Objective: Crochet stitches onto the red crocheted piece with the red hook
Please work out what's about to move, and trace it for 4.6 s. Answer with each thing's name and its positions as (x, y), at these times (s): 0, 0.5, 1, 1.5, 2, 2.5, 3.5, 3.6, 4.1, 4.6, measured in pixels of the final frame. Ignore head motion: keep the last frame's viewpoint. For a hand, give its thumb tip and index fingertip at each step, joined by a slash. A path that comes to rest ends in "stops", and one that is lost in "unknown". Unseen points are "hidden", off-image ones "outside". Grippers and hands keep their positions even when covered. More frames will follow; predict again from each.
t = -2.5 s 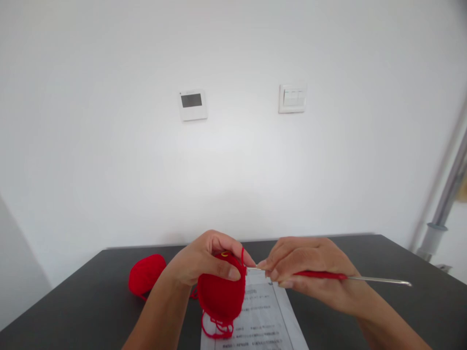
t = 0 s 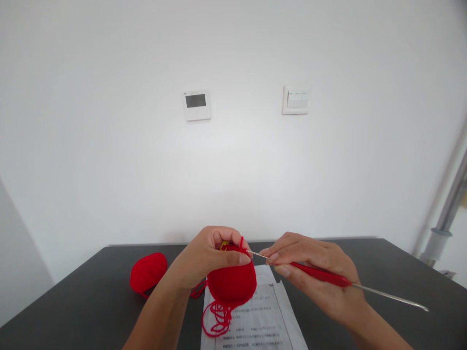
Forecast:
red crocheted piece: (232, 278) (234, 280) (236, 280) (236, 272) (238, 271) (238, 273) (235, 273) (234, 273) (237, 275) (239, 275)
red-handled crochet hook: (321, 275) (320, 274) (319, 275) (307, 297) (315, 287) (315, 292) (316, 274) (314, 271) (309, 286) (308, 293)
left hand: (254, 259)/(248, 258) (256, 263)/(247, 263) (254, 264)/(251, 267) (255, 256)/(253, 242) (254, 247)/(248, 246) (251, 243)/(247, 245) (249, 245)/(250, 246) (249, 246)/(251, 249) (250, 251)/(251, 239) (253, 249)/(250, 214)
right hand: (276, 266)/(268, 268) (275, 267)/(267, 269) (275, 267)/(268, 272) (270, 271)/(258, 270) (275, 265)/(263, 268) (275, 271)/(262, 272) (275, 269)/(267, 270) (273, 267)/(265, 269) (274, 271)/(261, 270) (270, 274)/(258, 270)

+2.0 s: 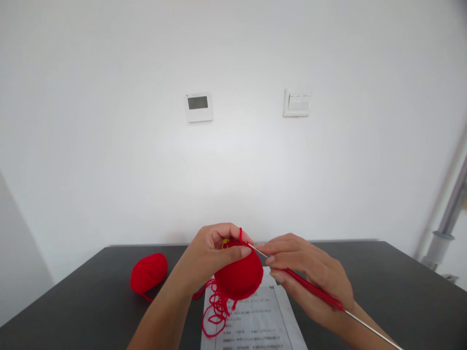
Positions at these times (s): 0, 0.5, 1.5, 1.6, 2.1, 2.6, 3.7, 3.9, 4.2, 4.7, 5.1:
red crocheted piece: (239, 272) (238, 275) (235, 275) (234, 275) (238, 276) (239, 277) (237, 274) (238, 278) (239, 280) (244, 285) (244, 284)
red-handled crochet hook: (315, 290) (315, 294) (316, 276) (314, 274) (309, 289) (308, 296) (320, 266) (317, 262) (315, 263) (317, 289) (314, 285)
left hand: (254, 249)/(248, 247) (252, 245)/(248, 247) (249, 247)/(250, 248) (249, 248)/(252, 250) (251, 253)/(252, 241) (253, 251)/(250, 216) (248, 247)/(242, 248) (250, 248)/(243, 249) (255, 255)/(245, 252) (256, 259)/(257, 226) (256, 256)/(255, 219)
right hand: (275, 268)/(263, 270) (275, 273)/(262, 274) (275, 271)/(267, 273) (273, 269)/(265, 271) (274, 273)/(262, 272) (271, 276)/(258, 272) (287, 258)/(280, 262) (288, 255)/(281, 261) (286, 256)/(280, 262) (278, 273)/(264, 271) (276, 271)/(262, 271)

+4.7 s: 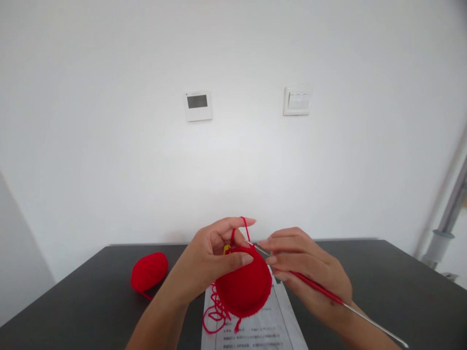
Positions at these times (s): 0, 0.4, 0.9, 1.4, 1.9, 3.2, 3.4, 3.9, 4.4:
red crocheted piece: (244, 283) (244, 282) (241, 283) (245, 271) (245, 268) (242, 254) (240, 259) (236, 268) (242, 270)
red-handled crochet hook: (317, 287) (314, 282) (323, 268) (318, 281) (296, 293) (302, 267) (307, 264) (311, 265) (303, 284)
left hand: (256, 257)/(256, 224) (256, 254)/(255, 218) (250, 256)/(256, 227) (246, 244)/(252, 221) (245, 243)/(248, 218) (244, 234)/(248, 216) (247, 238)/(250, 220) (247, 246)/(253, 230) (253, 244)/(257, 230)
right hand: (277, 271)/(264, 269) (276, 269)/(261, 269) (284, 266)/(279, 273) (277, 263)/(271, 271) (264, 264)/(253, 264) (270, 252)/(256, 253) (272, 252)/(263, 258) (272, 258)/(264, 261) (269, 264)/(255, 262)

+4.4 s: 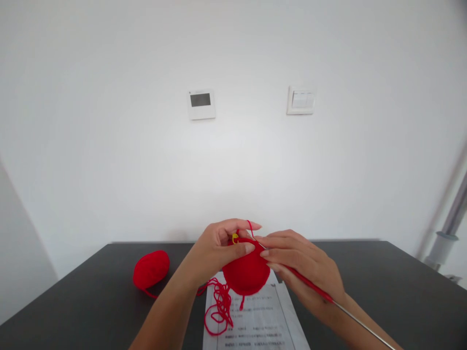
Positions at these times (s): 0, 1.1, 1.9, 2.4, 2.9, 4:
red crocheted piece: (246, 268) (245, 283) (224, 276) (222, 280) (221, 282) (222, 288)
red-handled crochet hook: (309, 283) (315, 280) (319, 282) (327, 293) (327, 284) (325, 280)
left hand: (257, 243)/(260, 229) (254, 246)/(264, 240) (248, 261)/(257, 243) (245, 266)/(255, 251) (243, 272)/(254, 257) (240, 270)/(244, 268)
right hand: (273, 263)/(260, 260) (279, 271)/(265, 273) (273, 267)/(265, 272) (285, 281)/(267, 284) (284, 279)/(269, 283) (285, 278)/(274, 276)

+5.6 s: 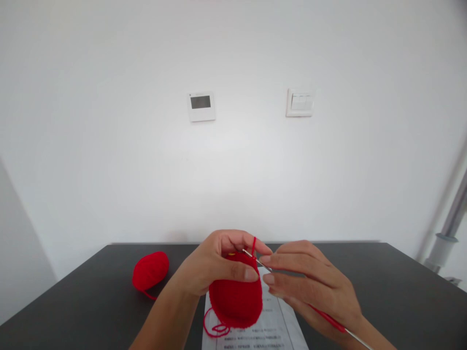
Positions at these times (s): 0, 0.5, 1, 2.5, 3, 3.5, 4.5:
red crocheted piece: (236, 292) (222, 296) (220, 292) (225, 290) (232, 280) (242, 278) (246, 275)
red-handled crochet hook: (321, 314) (330, 304) (335, 295) (334, 282) (313, 264) (314, 289) (316, 266)
left hand: (261, 277)/(265, 254) (243, 277)/(263, 256) (240, 278)/(258, 256) (247, 284)/(256, 267) (253, 279)/(251, 273) (257, 269)/(259, 255) (250, 250)/(255, 250)
right hand: (271, 285)/(263, 282) (287, 296)/(271, 290) (292, 292)/(275, 287) (293, 286)/(280, 287) (281, 269)/(277, 272) (276, 269)/(263, 268) (277, 256)/(271, 264)

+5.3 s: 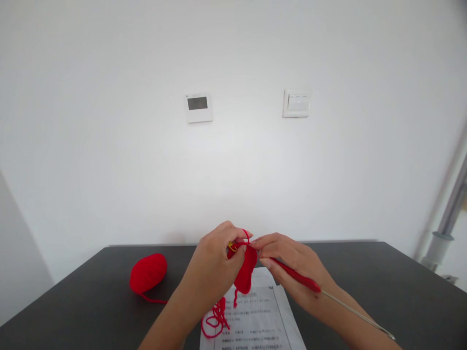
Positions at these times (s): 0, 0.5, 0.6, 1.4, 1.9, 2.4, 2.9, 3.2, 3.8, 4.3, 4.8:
red crocheted piece: (245, 266) (245, 264) (245, 267) (245, 257) (244, 255) (242, 258) (237, 266) (239, 274) (244, 270) (245, 275) (251, 265)
red-handled crochet hook: (299, 278) (291, 278) (294, 281) (288, 280) (288, 283) (299, 270) (308, 262) (309, 257) (303, 281) (305, 280) (283, 288)
left hand: (241, 248)/(251, 257) (247, 242)/(254, 242) (249, 236)/(256, 238) (245, 228)/(249, 245) (242, 237)/(255, 236) (241, 238)/(252, 234) (243, 248)/(249, 246) (248, 253)/(251, 249) (249, 249)/(249, 255) (254, 251)/(257, 240) (254, 240)/(257, 222)
right hand: (264, 261)/(255, 264) (261, 260)/(253, 256) (262, 262)/(254, 259) (261, 255)/(254, 251) (260, 258)/(251, 254) (267, 256)/(255, 257) (271, 254)/(264, 260) (272, 254)/(266, 258) (267, 267)/(253, 265) (268, 264)/(257, 263) (259, 261)/(251, 252)

